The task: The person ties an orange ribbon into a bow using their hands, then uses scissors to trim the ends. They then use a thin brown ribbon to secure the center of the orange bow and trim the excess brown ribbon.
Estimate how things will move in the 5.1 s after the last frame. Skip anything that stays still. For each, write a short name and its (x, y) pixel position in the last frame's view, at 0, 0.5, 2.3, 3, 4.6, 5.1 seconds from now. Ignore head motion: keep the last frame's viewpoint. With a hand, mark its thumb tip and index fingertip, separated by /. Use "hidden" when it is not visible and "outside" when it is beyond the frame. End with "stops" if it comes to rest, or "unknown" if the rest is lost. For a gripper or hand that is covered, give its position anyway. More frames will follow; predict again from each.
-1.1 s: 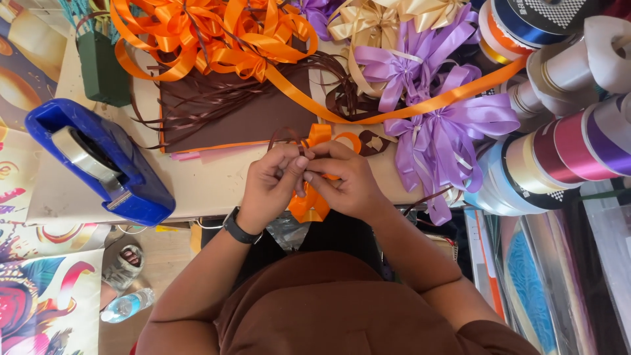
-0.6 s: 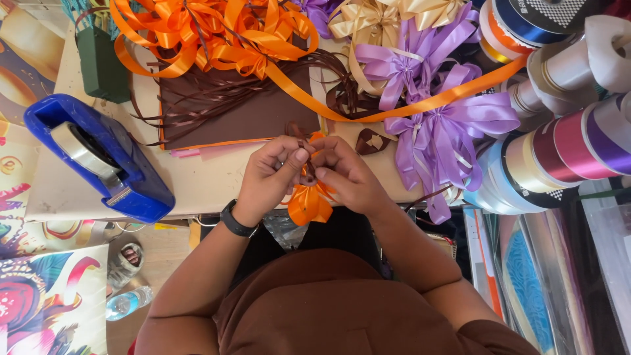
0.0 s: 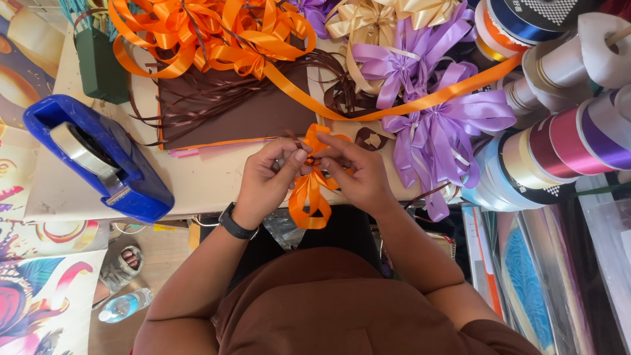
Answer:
orange ribbon bow with thin brown tie: (311, 176) (314, 169) (189, 43) stops
long orange ribbon strand: (380, 114) (380, 114) (412, 107) (408, 68) hidden hidden
left hand: (302, 151)/(307, 151) (290, 151)/(295, 150) (359, 111)/(362, 98) (338, 88)/(325, 83) (343, 92)/(349, 85) (336, 88)/(341, 74)
right hand: (325, 161)/(320, 133) (366, 185)/(353, 176) (526, 8)/(530, 3) (492, 27)/outside unknown

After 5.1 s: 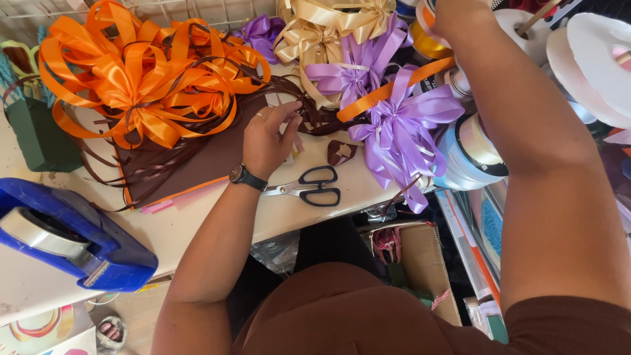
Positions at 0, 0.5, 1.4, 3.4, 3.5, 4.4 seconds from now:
long orange ribbon strand: hidden hidden (445, 53) hidden (363, 51) (377, 66)
left hand: (297, 119)/(298, 106) (298, 121)/(302, 110) (302, 122)/(304, 116) stops

